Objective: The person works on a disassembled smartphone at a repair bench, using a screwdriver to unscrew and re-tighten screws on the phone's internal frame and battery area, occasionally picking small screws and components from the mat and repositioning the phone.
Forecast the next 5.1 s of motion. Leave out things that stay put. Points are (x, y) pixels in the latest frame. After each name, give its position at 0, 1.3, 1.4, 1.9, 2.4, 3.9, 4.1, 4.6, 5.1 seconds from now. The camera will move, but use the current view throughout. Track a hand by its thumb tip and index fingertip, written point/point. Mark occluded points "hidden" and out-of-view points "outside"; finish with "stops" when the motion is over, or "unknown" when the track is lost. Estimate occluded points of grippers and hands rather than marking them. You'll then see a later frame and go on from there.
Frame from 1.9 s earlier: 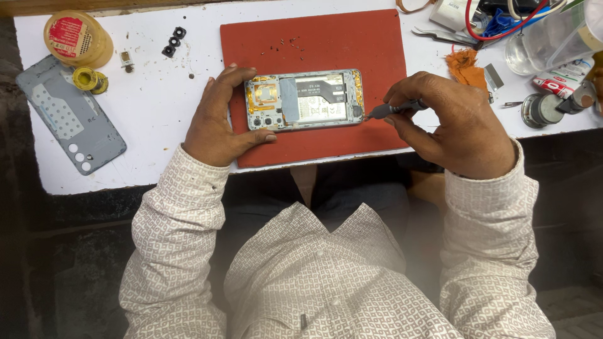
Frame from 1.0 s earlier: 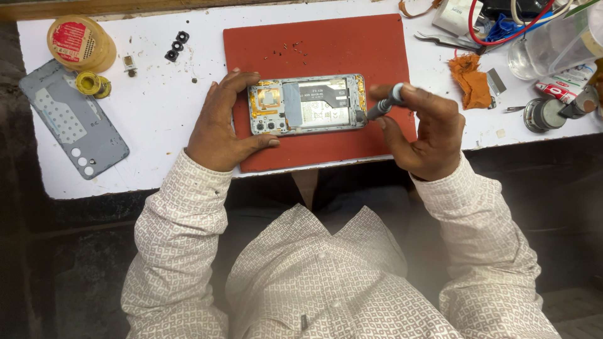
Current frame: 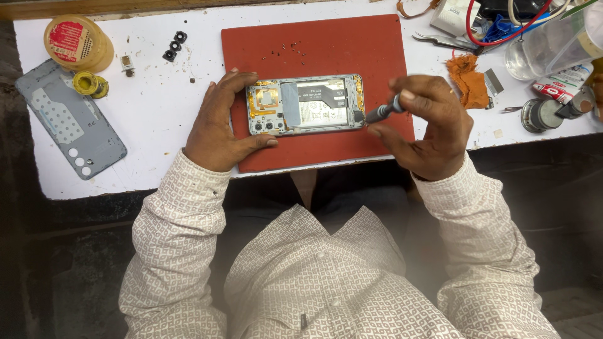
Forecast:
gray precision screwdriver: (384, 111) (387, 111) (385, 109) (385, 109) (383, 110) (380, 108) (373, 110) (377, 107) (401, 66)
right hand: (367, 125)/(403, 93) (369, 121)/(400, 92) (376, 131)/(408, 102) (370, 130)/(401, 95) (367, 121)/(394, 93) (375, 118)/(394, 94) (371, 121)/(388, 99) (371, 117)/(393, 96) (384, 75)/(438, 46)

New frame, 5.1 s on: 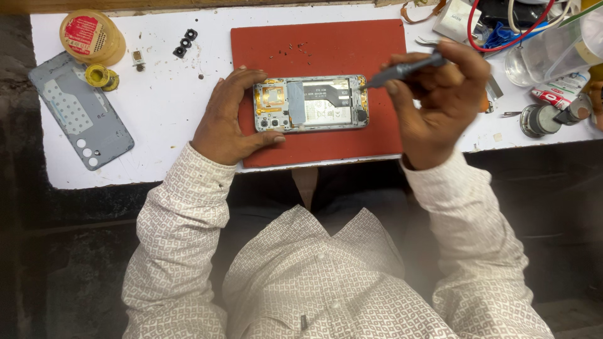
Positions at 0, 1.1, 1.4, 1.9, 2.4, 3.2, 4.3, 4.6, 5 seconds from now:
gray precision screwdriver: (403, 71) (391, 71) (372, 81) (371, 84) (371, 89) (368, 92) (377, 88) (409, 75) (402, 81)
left hand: (284, 143)/(261, 80) (305, 112)/(298, 92) (319, 119)/(314, 99) (313, 114)/(310, 110) (310, 110)/(306, 107) (305, 107)/(301, 105) (322, 125)/(311, 108) (316, 116)/(308, 102) (314, 113)/(308, 106)
right hand: (386, 80)/(440, 52) (389, 78)/(441, 46) (377, 83)/(418, 47) (374, 90)/(418, 62) (375, 96)/(422, 75) (370, 99)/(417, 80) (369, 96)/(423, 64) (396, 86)/(448, 47) (391, 90)/(426, 56)

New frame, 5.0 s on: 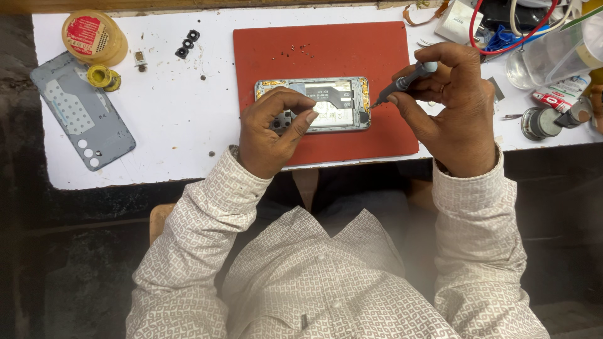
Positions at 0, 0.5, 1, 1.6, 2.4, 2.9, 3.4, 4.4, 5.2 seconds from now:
gray precision screwdriver: (403, 83) (401, 81) (390, 80) (390, 87) stops
right hand: (392, 92)/(428, 59) (389, 90)/(422, 57) (390, 89)/(406, 48) (384, 100)/(408, 58) (382, 95)/(408, 52) (378, 93)/(398, 55) (379, 104)/(400, 59) (386, 100)/(402, 59) (390, 99)/(399, 58)

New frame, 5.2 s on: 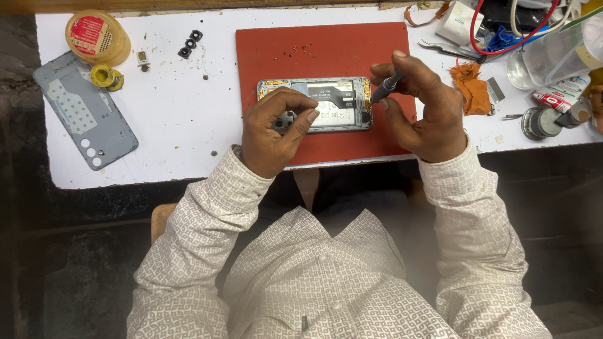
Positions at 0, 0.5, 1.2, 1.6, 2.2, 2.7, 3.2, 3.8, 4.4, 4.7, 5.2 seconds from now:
gray precision screwdriver: (388, 85) (390, 87) (390, 87) (389, 86) (382, 91) (379, 91) (378, 90) (377, 86) (405, 73) (435, 65) (423, 75)
left hand: (316, 112)/(313, 107) (318, 113)/(313, 108) (316, 112)/(312, 108) (316, 112)/(312, 108) (315, 113)/(312, 109) (314, 113)/(311, 109) (313, 111)/(310, 108) (263, 59)/(256, 51) (273, 55)/(261, 58) (269, 60)/(262, 62) (309, 110)/(301, 100)
right hand: (390, 99)/(400, 58) (382, 92)/(401, 56) (383, 103)/(404, 62) (384, 94)/(402, 54) (386, 96)/(389, 60) (380, 97)/(384, 61) (377, 95)/(386, 59) (376, 94)/(380, 57) (392, 84)/(427, 45) (415, 74)/(478, 35) (407, 83)/(475, 46)

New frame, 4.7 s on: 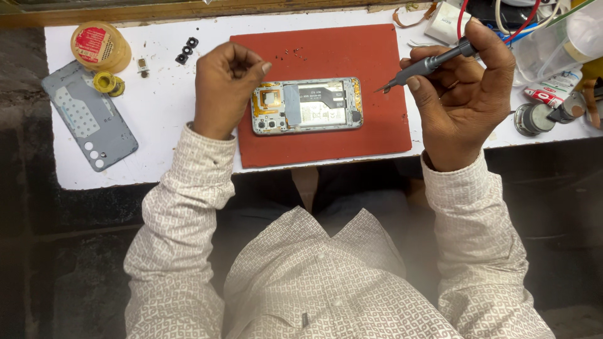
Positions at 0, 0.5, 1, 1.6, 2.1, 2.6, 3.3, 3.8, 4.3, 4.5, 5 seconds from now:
gray precision screwdriver: (427, 65) (416, 75) (395, 107) (384, 114) (382, 118) (380, 119) (376, 124) (403, 104) (394, 107) (389, 109) (383, 110)
left hand: (268, 65)/(260, 67) (306, 113)/(298, 103) (320, 124)/(313, 114) (315, 123)/(307, 114) (313, 122)/(306, 116) (310, 119)/(303, 111) (310, 121)/(302, 114) (297, 106)/(296, 105) (258, 75)/(252, 74) (275, 92)/(265, 81) (272, 87)/(265, 81)
right hand: (408, 75)/(468, 34) (401, 83)/(465, 45) (385, 115)/(443, 83) (376, 124)/(432, 95) (376, 126)/(429, 103) (375, 129)/(426, 107) (368, 136)/(413, 119) (389, 114)/(442, 82) (381, 116)/(404, 89) (376, 119)/(397, 90) (370, 119)/(389, 91)

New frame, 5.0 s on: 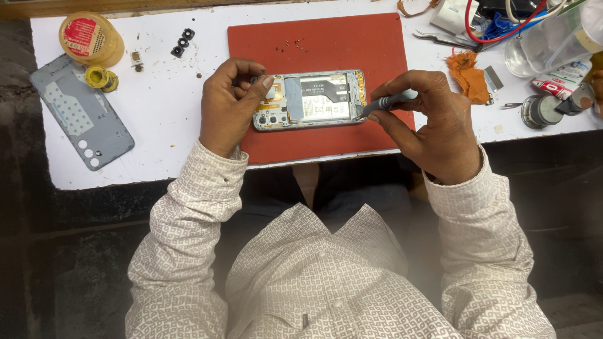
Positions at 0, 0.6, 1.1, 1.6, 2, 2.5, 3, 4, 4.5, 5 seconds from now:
gray precision screwdriver: (385, 103) (382, 107) (375, 103) (375, 96) (371, 99) (372, 96) (374, 99) (370, 100) stops
right hand: (372, 113)/(392, 83) (373, 119)/(385, 87) (360, 114)/(387, 77) (376, 102)/(390, 68) (369, 104)/(382, 74) (372, 114)/(390, 81) (364, 114)/(391, 78) (364, 110)/(384, 78) (366, 110)/(381, 77) (373, 115)/(386, 87)

